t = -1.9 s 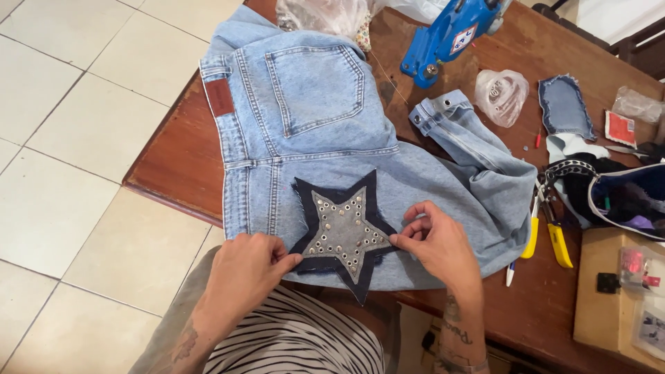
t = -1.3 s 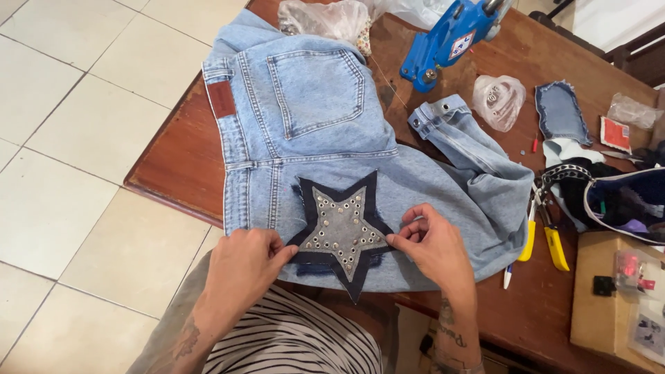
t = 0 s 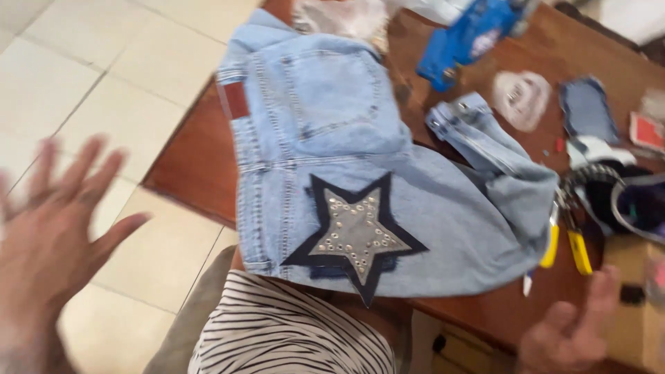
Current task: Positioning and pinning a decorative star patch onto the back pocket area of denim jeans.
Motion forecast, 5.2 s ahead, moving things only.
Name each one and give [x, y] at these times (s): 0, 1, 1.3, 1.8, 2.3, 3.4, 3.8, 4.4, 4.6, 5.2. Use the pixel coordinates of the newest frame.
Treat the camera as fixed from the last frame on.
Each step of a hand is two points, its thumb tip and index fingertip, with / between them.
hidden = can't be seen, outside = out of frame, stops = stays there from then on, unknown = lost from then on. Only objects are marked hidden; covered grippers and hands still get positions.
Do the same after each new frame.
left hand: [147, 215]/[120, 153] [308, 251]/[293, 258] [306, 255]/[293, 265] [315, 260]/[298, 269] [333, 274]/[317, 281] [322, 230]/[299, 235] [317, 205]/[301, 215] [321, 200]/[304, 208] [303, 175]/[300, 180] [312, 189]/[295, 177]
right hand: [571, 301]/[599, 275] [391, 231]/[398, 223] [387, 219]/[391, 221] [381, 204]/[385, 206] [390, 207]/[394, 206] [413, 216]/[416, 199] [390, 241]/[399, 244] [397, 234]/[407, 230] [405, 230]/[415, 223] [397, 224]/[411, 215]

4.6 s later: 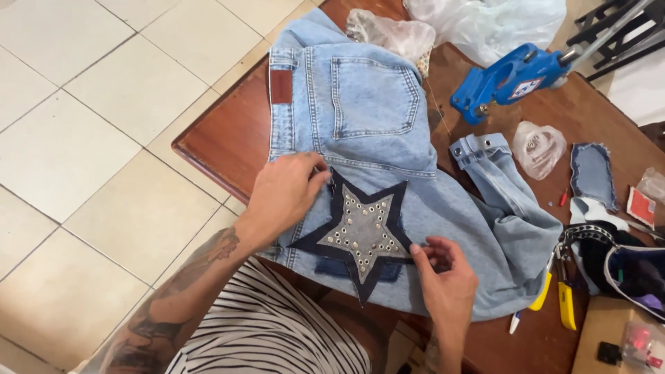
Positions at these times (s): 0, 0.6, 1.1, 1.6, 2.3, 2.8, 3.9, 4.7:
left hand: [332, 175]/[325, 179] [335, 190]/[322, 175] [331, 187]/[325, 165] [359, 184]/[355, 165] [359, 177]/[354, 164] [322, 226]/[321, 218] [337, 231]/[348, 206] [267, 209]/[272, 165]
right hand: [413, 249]/[423, 244] [407, 241]/[421, 236] [406, 243]/[423, 235] [405, 269]/[422, 265] [418, 267]/[431, 258] [406, 228]/[428, 212] [420, 235]/[442, 215] [439, 287]/[432, 248]

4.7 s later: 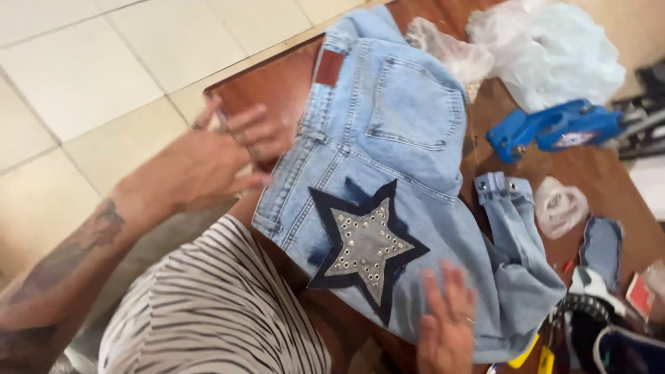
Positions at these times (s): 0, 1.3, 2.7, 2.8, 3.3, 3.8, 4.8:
studded denim star patch: [365, 245] [365, 245] [365, 245] [363, 244] [366, 230] stops
left hand: [279, 183]/[296, 141] [254, 222]/[244, 225] [320, 207]/[320, 190] [310, 200]/[315, 196] [315, 214]/[305, 207] [313, 223]/[301, 213] [332, 252]/[365, 233]
right hand: [426, 315]/[429, 273] [343, 274]/[351, 216] [429, 261]/[437, 241] [418, 249]/[428, 235] [415, 214]/[420, 215] [408, 197]/[418, 206] [389, 288]/[396, 255]

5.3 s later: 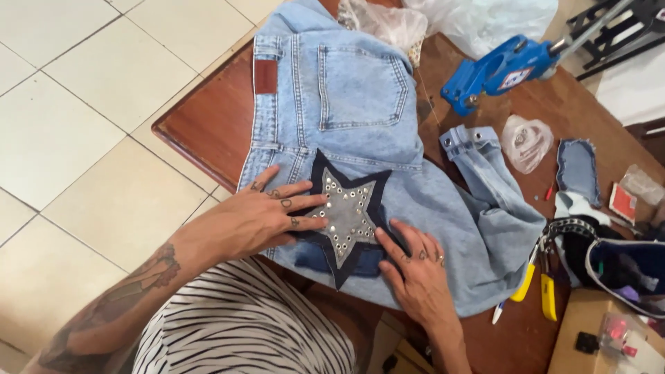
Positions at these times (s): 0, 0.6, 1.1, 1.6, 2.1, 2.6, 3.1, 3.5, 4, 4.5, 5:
studded denim star patch: [343, 215] [343, 215] [342, 217] [341, 201] [343, 191] [342, 184] [346, 191] [345, 196] [348, 203] stops
light blue denim jeans: [384, 166] [384, 166] [389, 163] [387, 154] [379, 156] [390, 147] stops
left hand: [292, 238]/[326, 222] [292, 219]/[318, 189] [293, 171]/[311, 139] [304, 140]/[317, 112] [303, 158]/[324, 123] [292, 187]/[293, 155] [291, 195]/[289, 183] [291, 209]/[288, 198] [295, 221]/[295, 209] [289, 218]/[288, 205] [289, 226]/[289, 214]
right hand: [384, 263]/[378, 232] [405, 262]/[416, 229] [336, 229]/[340, 185] [354, 227]/[359, 183] [404, 225]/[408, 195] [385, 226]/[393, 214] [395, 220]/[401, 219] [399, 219]/[403, 221] [403, 223]/[408, 225] [402, 230]/[408, 233] [405, 224]/[410, 227]

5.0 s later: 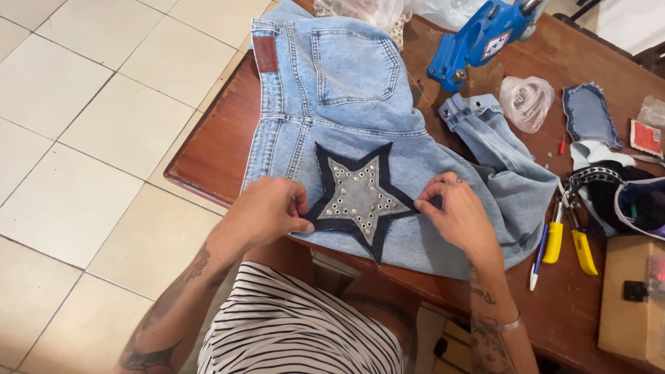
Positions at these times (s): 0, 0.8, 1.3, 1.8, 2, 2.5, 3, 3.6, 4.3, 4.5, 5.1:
left hand: [305, 230]/[302, 219] [321, 182]/[303, 181] [325, 152]/[318, 153] [346, 213]/[355, 172] [341, 227]/[348, 174] [277, 201]/[278, 150] [317, 215]/[323, 165] [326, 256]/[341, 231] [348, 219]/[357, 190] [352, 219]/[359, 187] [351, 219]/[360, 181]
right hand: [418, 206]/[423, 208] [400, 198]/[406, 185] [368, 205]/[376, 175] [352, 224]/[361, 177] [349, 236]/[364, 178] [462, 239]/[476, 208] [401, 231]/[411, 197] [383, 254]/[386, 232] [370, 218]/[369, 191] [354, 210]/[362, 180] [354, 205]/[374, 169]

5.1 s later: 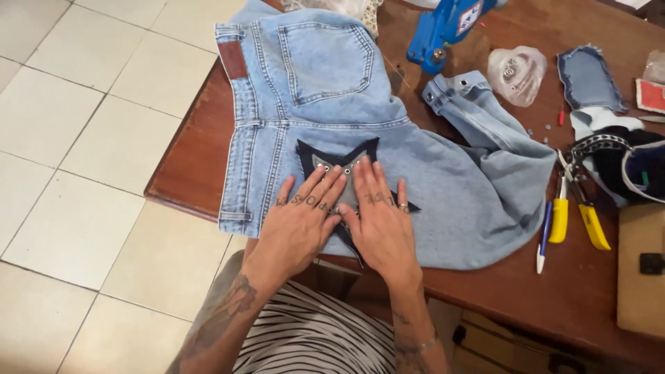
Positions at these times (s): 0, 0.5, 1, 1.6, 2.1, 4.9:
left hand: [341, 216]/[346, 176] [385, 191]/[384, 161] [372, 191]/[369, 153] [350, 206]/[334, 158] [353, 209]/[334, 160] unknown
right hand: [342, 201]/[359, 162] [421, 229]/[423, 204] [395, 232]/[397, 210] [354, 179]/[364, 150] [361, 154]/[363, 122] outside

